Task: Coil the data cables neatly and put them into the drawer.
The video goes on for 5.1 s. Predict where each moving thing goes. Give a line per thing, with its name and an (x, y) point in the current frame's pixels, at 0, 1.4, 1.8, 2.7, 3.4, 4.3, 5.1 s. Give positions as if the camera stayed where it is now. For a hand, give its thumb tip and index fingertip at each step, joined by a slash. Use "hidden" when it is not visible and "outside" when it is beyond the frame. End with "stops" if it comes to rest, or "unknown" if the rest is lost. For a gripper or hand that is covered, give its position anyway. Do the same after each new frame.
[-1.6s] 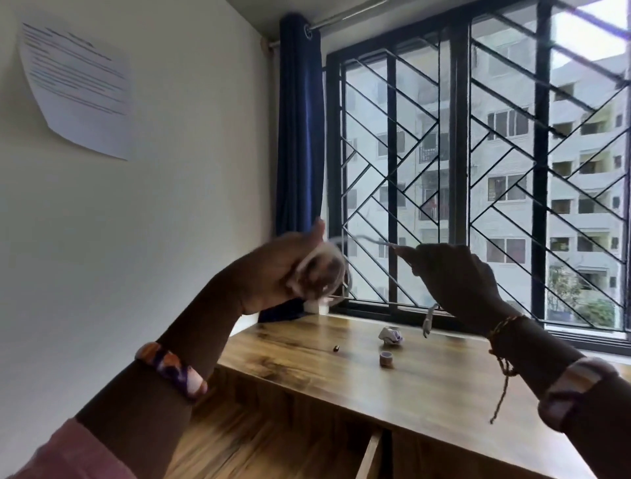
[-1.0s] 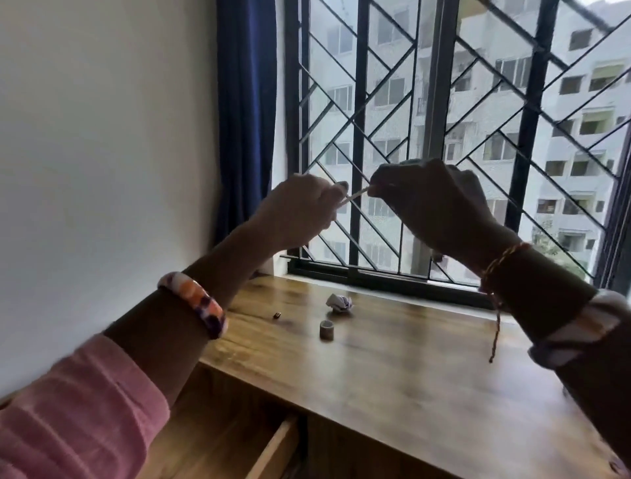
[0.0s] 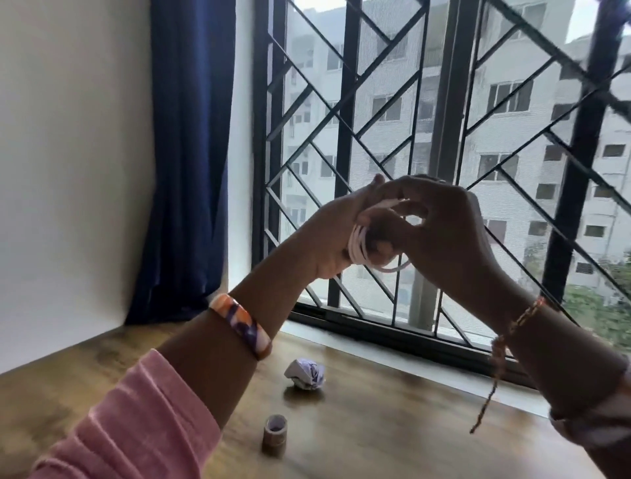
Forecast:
white data cable: (375, 242) hidden hidden hidden outside (435, 289) (371, 281)

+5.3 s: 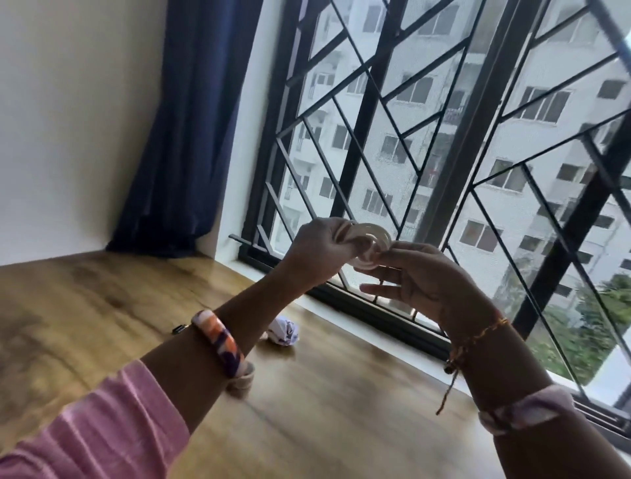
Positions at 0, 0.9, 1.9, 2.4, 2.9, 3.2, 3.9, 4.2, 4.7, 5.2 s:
white data cable: (366, 245) (401, 281) (453, 327) (499, 389) outside outside outside outside outside outside
left hand: (370, 239)/(363, 239) (408, 283)/(386, 288) (461, 294)/(461, 328) (518, 350)/(513, 399) outside/(442, 452) outside/(613, 473) outside outside outside outside
right hand: (365, 260)/(362, 256) (401, 308)/(397, 287) (455, 344)/(459, 281) (562, 348)/(495, 320) (463, 395)/outside outside outside outside outside outside

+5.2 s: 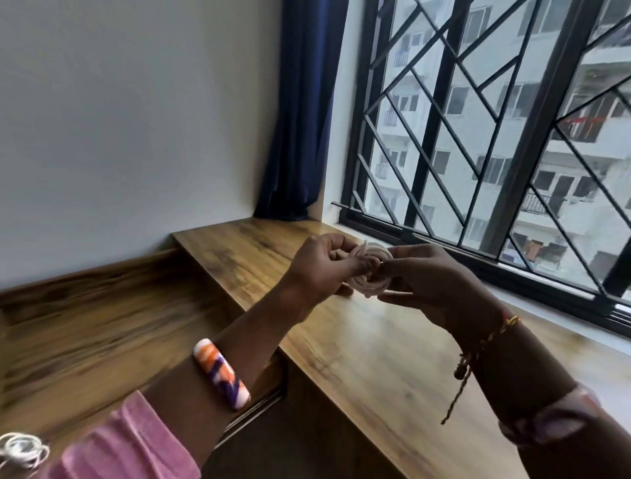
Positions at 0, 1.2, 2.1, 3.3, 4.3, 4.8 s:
white data cable: (370, 270) (118, 373) (26, 422) hidden hidden hidden
white data cable: outside outside outside outside (486, 316) (418, 304)
left hand: (377, 260)/(370, 255) (124, 357)/(130, 339) (23, 399)/(29, 396) outside/(604, 453) (415, 289)/(416, 295) (308, 273)/(319, 268)
right hand: (368, 274)/(364, 267) (127, 345)/(132, 353) (148, 423)/(168, 435) outside/(627, 446) outside/(606, 370) unknown

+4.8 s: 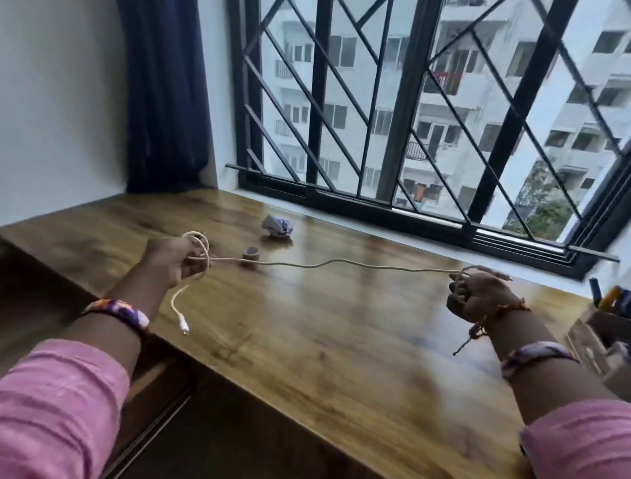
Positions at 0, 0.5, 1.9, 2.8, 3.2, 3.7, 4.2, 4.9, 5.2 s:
white data cable: (320, 264) (308, 277) outside outside hidden outside outside (346, 78) outside
left hand: (192, 253)/(203, 245) (225, 239)/(220, 237) outside/(9, 62) unknown

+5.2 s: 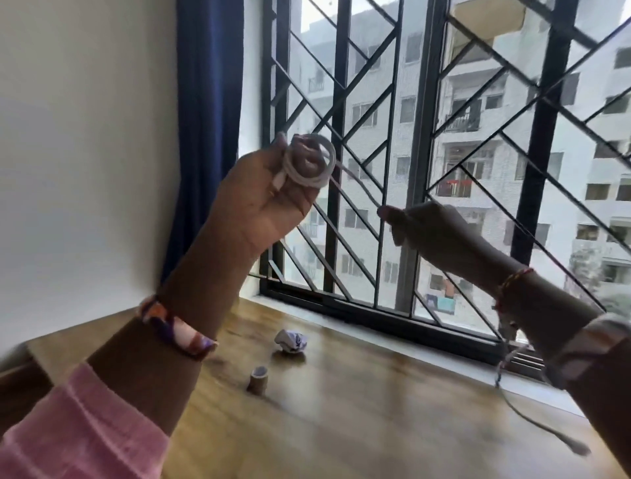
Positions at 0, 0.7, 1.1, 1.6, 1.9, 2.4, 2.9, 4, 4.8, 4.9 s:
white data cable: (311, 161) (213, 213) outside outside outside outside outside (55, 246) (255, 238) (267, 241)
left hand: (297, 132)/(315, 141) (211, 217)/(190, 243) outside outside outside outside unknown
right hand: (375, 207)/(398, 246) (242, 174)/(264, 194) (50, 246)/(42, 255) outside outside outside outside (56, 227)/(74, 265) (257, 241)/(254, 249) (270, 246)/(264, 251)

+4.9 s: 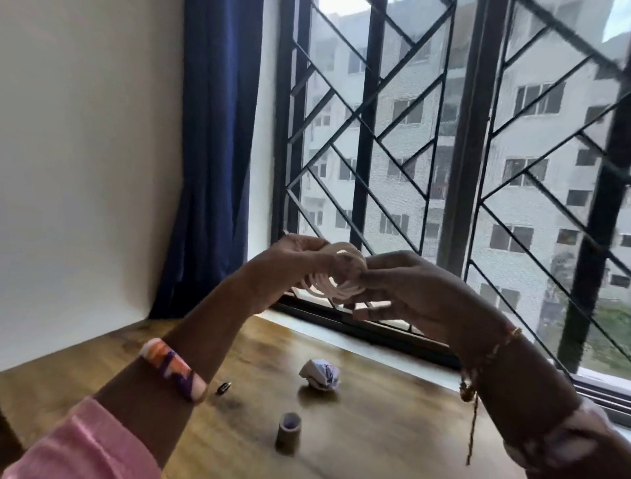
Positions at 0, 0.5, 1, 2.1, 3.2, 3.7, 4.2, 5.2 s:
white data cable: (337, 271) (398, 261) (403, 260) (401, 298) (420, 319) (341, 474) outside outside
left hand: (354, 267)/(350, 270) (404, 232)/(418, 249) (410, 255)/(403, 258) (397, 264)/(388, 252) (438, 294)/(409, 301) (340, 372)/(348, 422) outside outside
right hand: (345, 279)/(334, 285) (396, 259)/(403, 221) (429, 221)/(423, 229) (392, 277)/(383, 297) (417, 311)/(409, 287) (339, 474)/(326, 420) outside outside

